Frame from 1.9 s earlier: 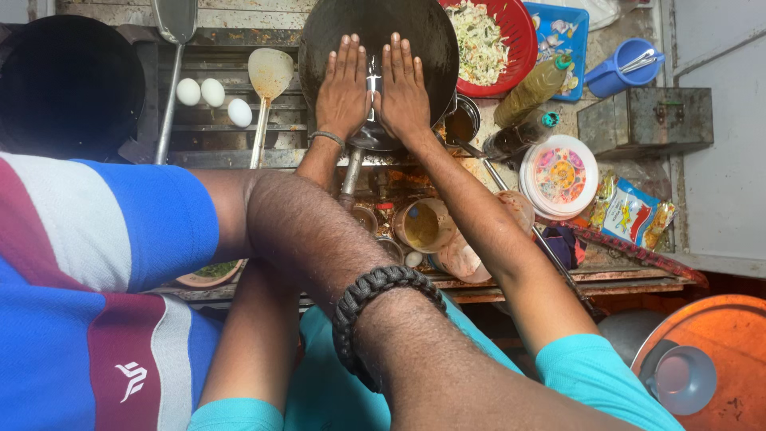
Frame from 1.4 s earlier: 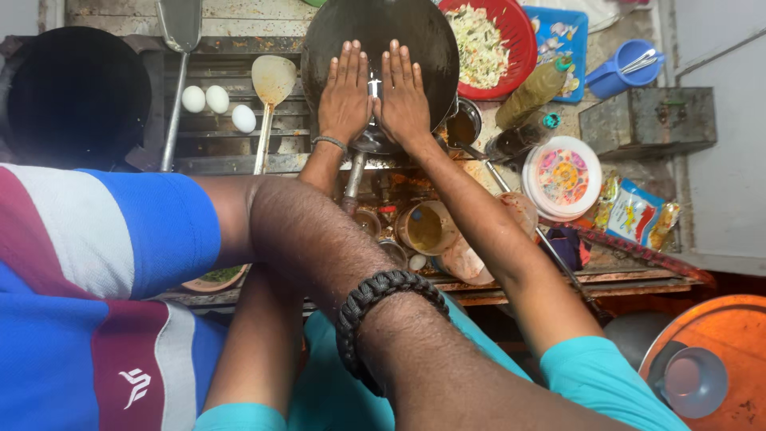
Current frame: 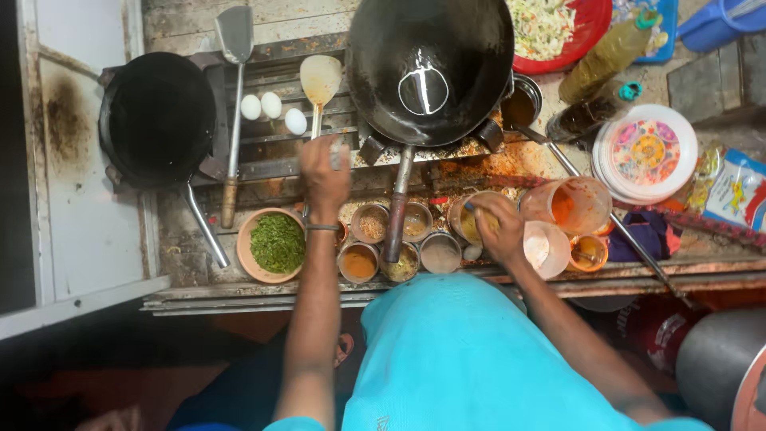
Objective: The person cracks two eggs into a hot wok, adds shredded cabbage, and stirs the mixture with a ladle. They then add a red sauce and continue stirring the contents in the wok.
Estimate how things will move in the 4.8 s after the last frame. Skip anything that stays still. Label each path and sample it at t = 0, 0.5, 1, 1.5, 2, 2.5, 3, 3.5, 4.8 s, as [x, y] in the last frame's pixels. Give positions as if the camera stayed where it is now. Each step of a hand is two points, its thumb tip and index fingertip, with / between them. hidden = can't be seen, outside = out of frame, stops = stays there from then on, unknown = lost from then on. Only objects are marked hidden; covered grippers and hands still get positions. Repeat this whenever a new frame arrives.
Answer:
large black wok with wooden handle: [429, 66] [436, 62] [449, 51] [443, 65] [429, 69] stops
long-handled metal ladle: [608, 213] [608, 213] [610, 210] [619, 228] [530, 242] [510, 234] [495, 225] [495, 226] [601, 219]
left hand: [341, 148]/[334, 139] [414, 233]/[407, 224] [402, 197]/[412, 191] [382, 221]/[393, 211] [406, 238]/[421, 231] [453, 190]/[449, 203] [448, 191]/[446, 195] [454, 193]/[451, 195] [451, 198]/[441, 205]
right hand: [476, 210]/[473, 199] [471, 209]/[462, 196] [656, 262]/[659, 260] [664, 331]/[656, 312] [587, 341]/[569, 305] [559, 352]/[534, 304] [546, 326]/[532, 317] [538, 323]/[525, 311] [671, 257]/[671, 268]

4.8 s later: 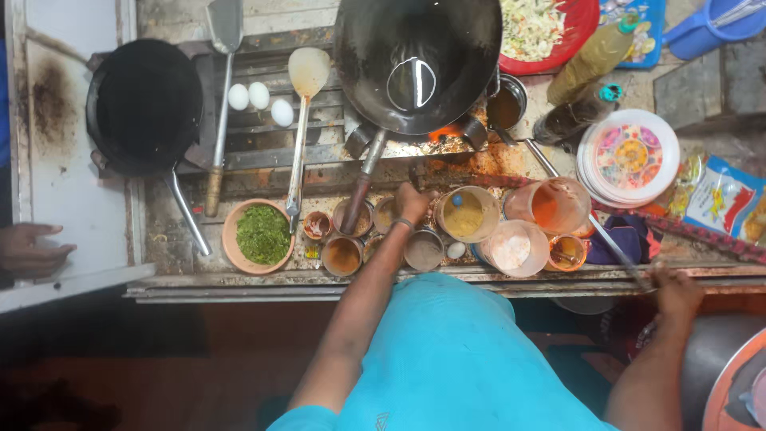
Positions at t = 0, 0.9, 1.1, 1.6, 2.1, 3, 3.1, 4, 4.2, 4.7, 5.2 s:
large black wok with wooden handle: [418, 53] [419, 59] [406, 65] stops
white boiled egg: [259, 95] [259, 95] [259, 95] [259, 95] [260, 99] [441, 250] [449, 254] [464, 276] [465, 218] [429, 175] [428, 178]
white boiled egg: [238, 96] [238, 96] [238, 96] [238, 96] [238, 94] [401, 239] [426, 262] [403, 242] [413, 238] [411, 195] [410, 198]
left hand: [436, 190]/[426, 197] [377, 217]/[364, 216] [402, 231]/[390, 230] [297, 132]/[282, 122] [268, 111]/[268, 88] [441, 272]/[444, 227] [447, 274]/[436, 218] [422, 244]/[428, 226] [444, 250]/[436, 201] [440, 194]/[425, 161] [435, 196]/[426, 160]
right hand: [653, 254]/[652, 265] [501, 192]/[508, 183] [459, 215]/[462, 205] [466, 224]/[468, 218] [486, 231]/[488, 227] [456, 228]/[431, 228] [450, 232]/[431, 235] [456, 281]/[455, 266] [459, 224]/[464, 199] [442, 175]/[438, 160] [440, 182]/[433, 171]

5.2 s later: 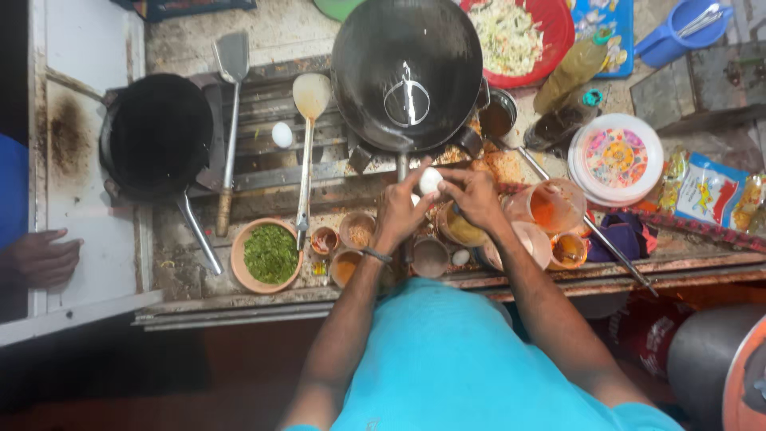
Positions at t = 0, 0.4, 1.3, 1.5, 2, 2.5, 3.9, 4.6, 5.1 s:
white boiled egg: [415, 200] [414, 200] [416, 199] [416, 198] [420, 199] [423, 215] [411, 202] [418, 202] [420, 209]
right hand: [443, 185]/[435, 174] [445, 182]/[438, 171] [446, 179]/[441, 165] [441, 182]/[437, 168] [447, 182]/[441, 169] [445, 182]/[433, 168] [472, 152]/[468, 151] [446, 173]/[439, 166] [443, 174]/[434, 168]

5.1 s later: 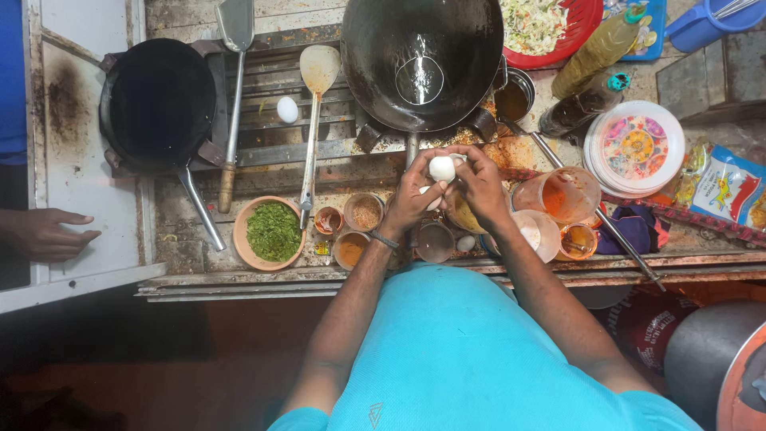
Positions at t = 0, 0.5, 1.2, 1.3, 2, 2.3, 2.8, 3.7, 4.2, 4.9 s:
left hand: [448, 181]/[448, 152] [454, 175]/[446, 150] [456, 186]/[450, 144] [455, 184]/[448, 142] [444, 176]/[444, 154] [446, 172]/[448, 151] [445, 175]/[443, 143] [450, 180]/[441, 149] [445, 179]/[434, 148] [444, 180]/[431, 163]
right hand: [454, 162]/[445, 155] [462, 171]/[454, 161] [461, 165]/[458, 159] [460, 163]/[460, 156] [476, 164]/[486, 131] [455, 183]/[456, 154] [451, 176]/[449, 156] [455, 164]/[453, 163] [446, 174]/[447, 158] [444, 167]/[444, 163]

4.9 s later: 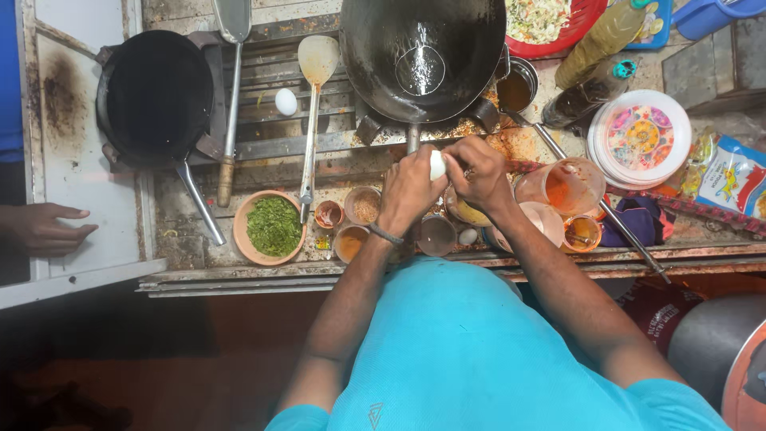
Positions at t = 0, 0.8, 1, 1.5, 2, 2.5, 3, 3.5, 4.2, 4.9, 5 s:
white boiled egg: [437, 164] [437, 161] [438, 166] [438, 162] [433, 156] [435, 158] [435, 161] [435, 169] [443, 163] [471, 155] [476, 154]
left hand: [447, 172]/[434, 155] [448, 171]/[436, 136] [445, 174]/[434, 149] [451, 171]/[439, 149] [449, 167]/[435, 127] [448, 170]/[435, 126] [450, 173]/[439, 131] [444, 182]/[432, 122] [452, 174]/[437, 126] [468, 161]/[462, 155] [468, 157]/[461, 153]
right hand: [447, 158]/[447, 154] [451, 166]/[452, 154] [447, 166]/[447, 158] [453, 153]/[455, 151] [465, 153]/[461, 143] [448, 160]/[450, 150] [466, 140]/[469, 140] [456, 162]/[451, 149] [456, 152]/[433, 146] [477, 151]/[464, 137] [485, 153]/[473, 139]

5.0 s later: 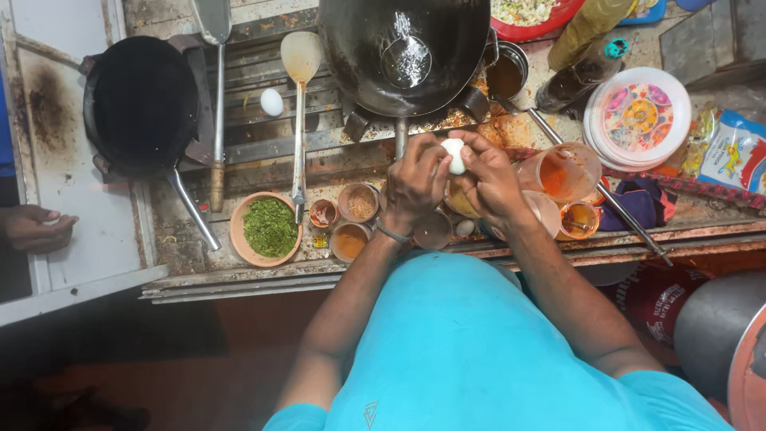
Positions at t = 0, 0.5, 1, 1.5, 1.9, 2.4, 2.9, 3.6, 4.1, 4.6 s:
white boiled egg: [454, 154] [625, 132] [637, 157] stops
white boiled egg: hidden [416, 180] [471, 191] [483, 267] [480, 254] [439, 162] [430, 156] [429, 156] [432, 160] [429, 165]
left hand: [449, 157]/[442, 153] [432, 164]/[438, 163] [486, 208]/[472, 154] [447, 189]/[442, 172] [443, 203]/[453, 173] [450, 171]/[443, 138] [440, 168]/[429, 133] [435, 166]/[434, 135] [440, 171]/[434, 131] [441, 187]/[423, 118]
right hand: [467, 151]/[455, 137] [606, 138]/[626, 120] [530, 185]/[502, 179] [477, 278]/[476, 259] [471, 263]/[473, 245] [450, 151]/[440, 142] [443, 154]/[440, 144] stops

